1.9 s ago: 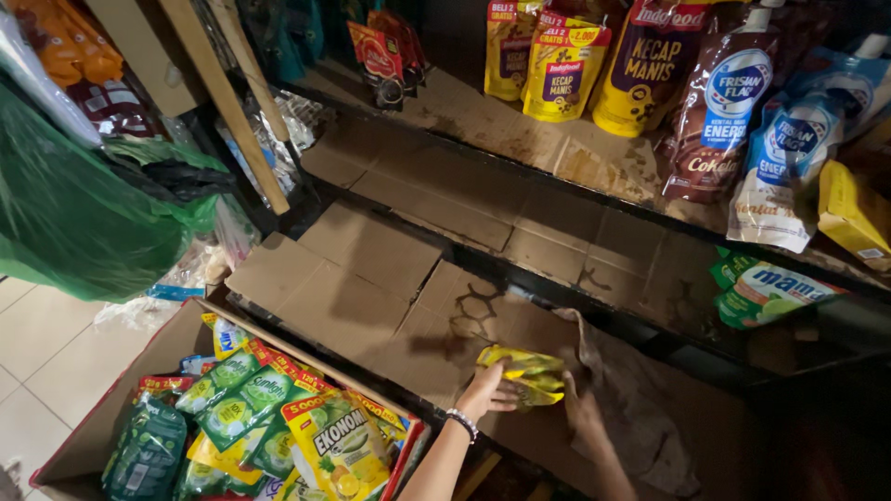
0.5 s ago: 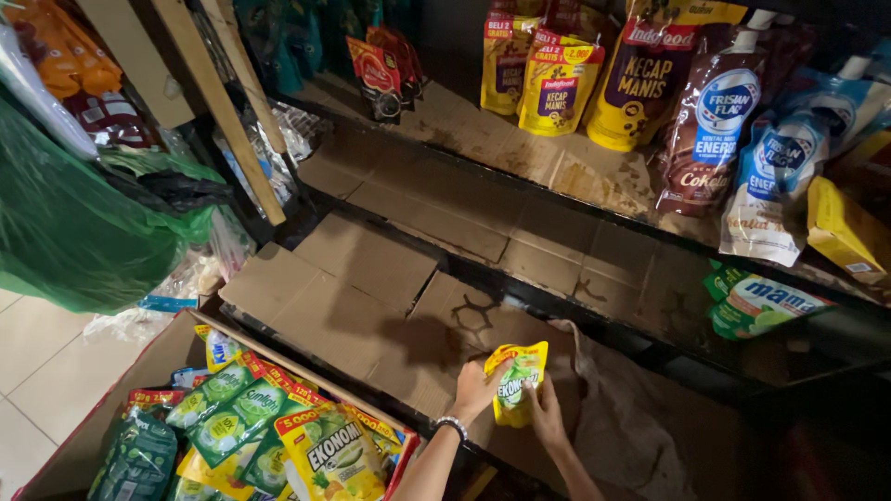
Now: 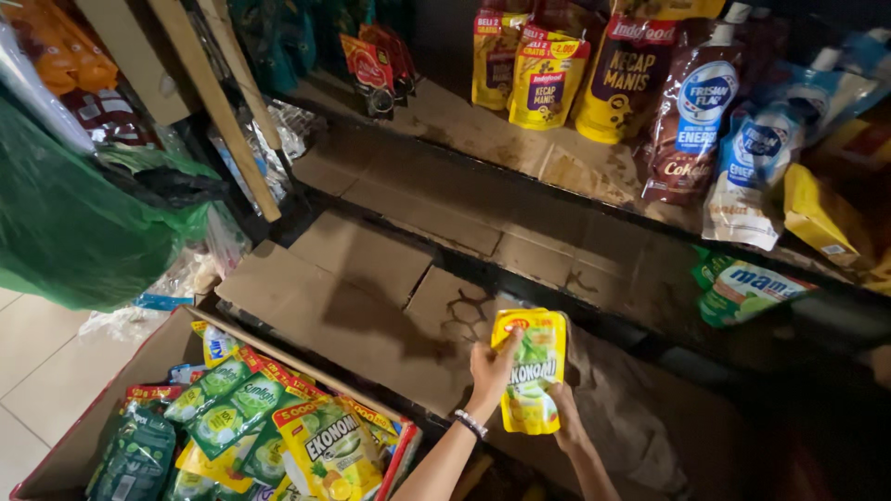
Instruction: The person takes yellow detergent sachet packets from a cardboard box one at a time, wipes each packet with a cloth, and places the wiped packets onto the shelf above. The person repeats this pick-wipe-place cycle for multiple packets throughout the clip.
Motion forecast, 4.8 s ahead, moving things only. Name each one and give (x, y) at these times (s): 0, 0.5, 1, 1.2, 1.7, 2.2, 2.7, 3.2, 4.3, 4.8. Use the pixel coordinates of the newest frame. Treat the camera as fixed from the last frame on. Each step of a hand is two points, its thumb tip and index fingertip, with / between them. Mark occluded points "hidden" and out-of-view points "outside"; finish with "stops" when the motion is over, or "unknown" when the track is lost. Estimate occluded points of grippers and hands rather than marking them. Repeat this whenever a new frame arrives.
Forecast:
bunch of small yellow Ekonomi sachets: (530, 370) (538, 376) (567, 379) (581, 374) (603, 356) (611, 336) (635, 305) (651, 272) (633, 268) (639, 265)
left hand: (519, 333)/(511, 355) (521, 322)/(523, 330) (563, 366)/(543, 348) (580, 414)/(561, 352) (595, 419)/(582, 345) (586, 393)/(597, 319) (616, 339)/(614, 293) (642, 263)/(637, 250) (617, 241)/(618, 233) (610, 233)/(606, 221)
right hand: (555, 376)/(529, 367) (558, 409)/(535, 391) (581, 419)/(564, 388) (592, 414)/(582, 384) (607, 392)/(603, 368) (604, 378)/(600, 361) (629, 348)/(633, 323) (642, 302)/(660, 277) (621, 291)/(683, 270) (622, 283)/(682, 272)

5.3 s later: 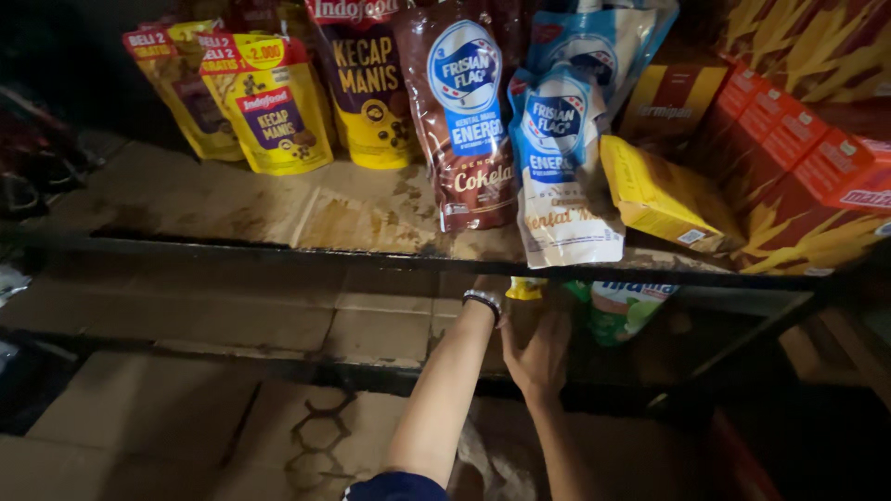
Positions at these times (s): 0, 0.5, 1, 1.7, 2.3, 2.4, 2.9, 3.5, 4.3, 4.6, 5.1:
left hand: (523, 243)/(520, 241) (526, 255)/(518, 253) (519, 277)/(509, 274) (541, 274)/(524, 274) (545, 279)/(532, 270) (547, 283)/(535, 271) (517, 295)/(504, 263) (494, 344)/(488, 318) (473, 384)/(468, 338) (460, 405)/(465, 350) (432, 468)/(427, 409)
right hand: (503, 320)/(549, 300) (499, 321)/(538, 303) (502, 323)/(536, 293) (508, 328)/(532, 297) (522, 334)/(537, 298) (523, 331)/(537, 298) (522, 329)/(531, 300) (504, 333)/(512, 307) (493, 344)/(501, 309) (482, 358)/(495, 322) (436, 427)/(447, 387)

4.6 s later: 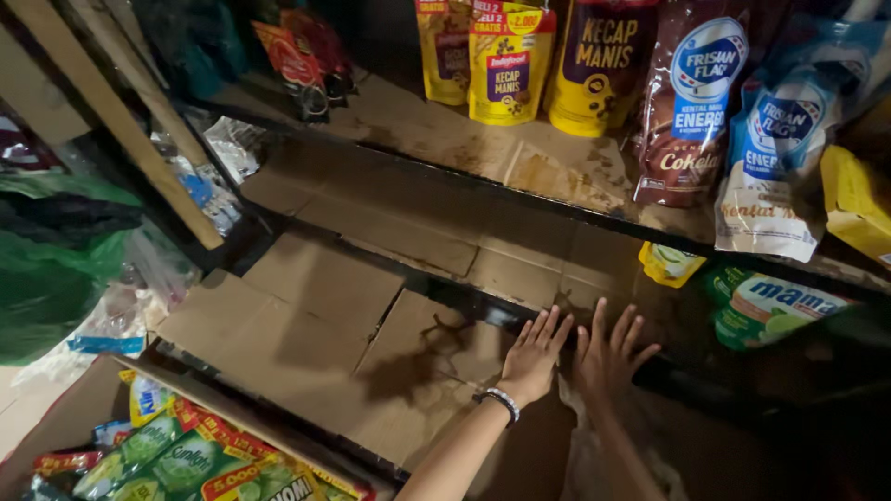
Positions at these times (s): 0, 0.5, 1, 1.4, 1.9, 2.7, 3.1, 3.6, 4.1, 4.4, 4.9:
yellow Ekonomi pouch with red top band: (265, 488) (265, 488) (265, 488) (265, 488) (265, 488) (317, 500) outside (329, 498) (291, 482) (289, 458) (366, 424)
left hand: (549, 361)/(568, 315) (510, 405)/(517, 355) (470, 442)/(477, 388) (417, 465)/(418, 402) (336, 492)/(329, 453) outside/(276, 500) outside (316, 489)/(311, 491) (275, 483)/(274, 485) (272, 458)/(271, 455) (344, 430)/(339, 428)
right hand: (581, 327)/(603, 299) (523, 372)/(541, 342) (484, 397)/(491, 365) (427, 414)/(424, 385) (336, 465)/(339, 429) (342, 479)/(356, 448) (345, 469)/(365, 445) (350, 460)/(361, 453) (347, 442)/(337, 458) (356, 421)/(330, 436) (431, 406)/(417, 405)

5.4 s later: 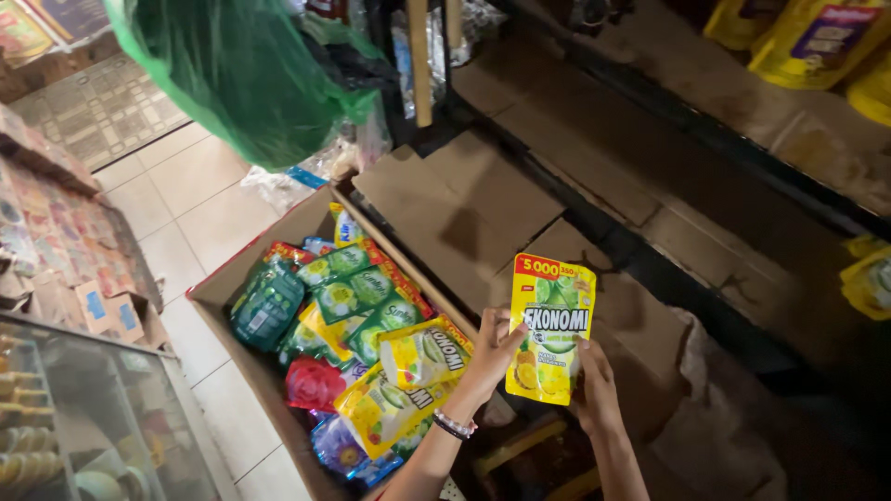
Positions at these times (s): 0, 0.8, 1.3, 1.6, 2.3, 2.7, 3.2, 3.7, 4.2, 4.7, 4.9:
yellow Ekonomi pouch with red top band: (548, 328) (597, 372) (602, 371) (600, 371) (600, 371) (594, 366) (599, 370) (621, 367) (621, 367) (639, 361) (640, 366)
beige checked cloth: (724, 417) (724, 417) (724, 417) (742, 427) (743, 417) (702, 400) (700, 409) (840, 384) (631, 333) (619, 316) (615, 316)
left hand: (524, 327)/(516, 319) (578, 370)/(574, 353) (585, 401)/(574, 357) (592, 405)/(596, 379) (581, 434)/(602, 393) (558, 414)/(578, 374) (563, 419)/(578, 377) (645, 376)/(638, 359) (573, 339)/(558, 307) (575, 389)/(576, 350) (565, 395)/(570, 352)
right hand: (583, 343)/(567, 339) (622, 390)/(616, 384) (663, 379)/(672, 373) (722, 387)/(768, 382) (719, 376)/(734, 374) (595, 429)/(604, 401) (620, 426)/(616, 412) (792, 339)/(770, 326) (648, 357)/(677, 335) (581, 361)/(603, 338) (583, 367)/(602, 339)

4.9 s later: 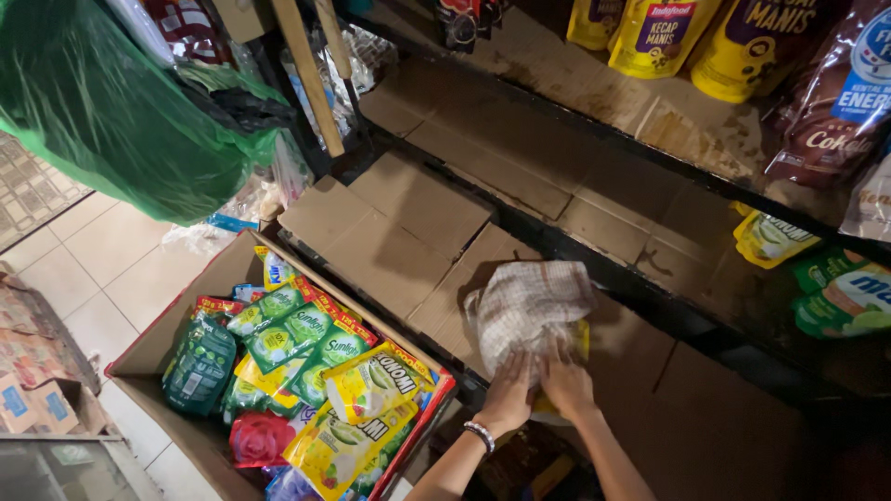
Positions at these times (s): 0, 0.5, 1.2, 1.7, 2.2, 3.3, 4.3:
yellow Ekonomi pouch with red top band: (576, 354) (576, 358) (558, 376) (556, 377) (554, 380) (560, 387) hidden
beige checked cloth: (529, 315) (531, 316) (540, 311) (549, 308) (549, 302) (552, 301) (562, 315)
left hand: (529, 392)/(527, 349) (527, 405)/(519, 348) (508, 386)/(513, 348) (524, 370)/(517, 336) (522, 362)/(514, 329) (538, 387)/(544, 349) (563, 360)/(553, 348)
right hand: (540, 362)/(553, 331) (523, 368)/(519, 337) (523, 371)/(527, 339) (543, 350)/(553, 319) (538, 351)/(546, 317) (535, 337)/(548, 305) (616, 380)/(606, 374)

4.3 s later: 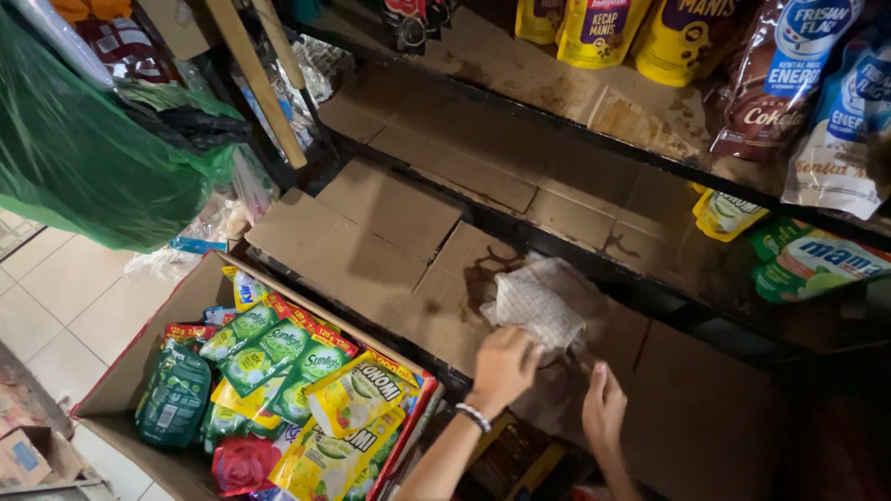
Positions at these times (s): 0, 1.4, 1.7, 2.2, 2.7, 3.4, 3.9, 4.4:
yellow Ekonomi pouch with red top band: hidden (511, 382) (536, 391) (537, 363) (543, 337) stops
beige checked cloth: (540, 306) (530, 311) (530, 309) (514, 303) (496, 311) (490, 310) stops
left hand: (544, 350)/(535, 340) (562, 371)/(563, 340) (571, 344)/(572, 313) (532, 316)/(521, 314) (465, 309)/(463, 303) (510, 352)/(494, 343) (505, 353)/(497, 345) (466, 334)/(480, 338)
right hand: (598, 365)/(589, 359) (550, 397)/(573, 372) (540, 401)/(563, 375) (538, 398)/(560, 366) (518, 375)/(518, 349) (511, 354)/(509, 315) (509, 330)/(512, 302) (558, 314)/(586, 297)

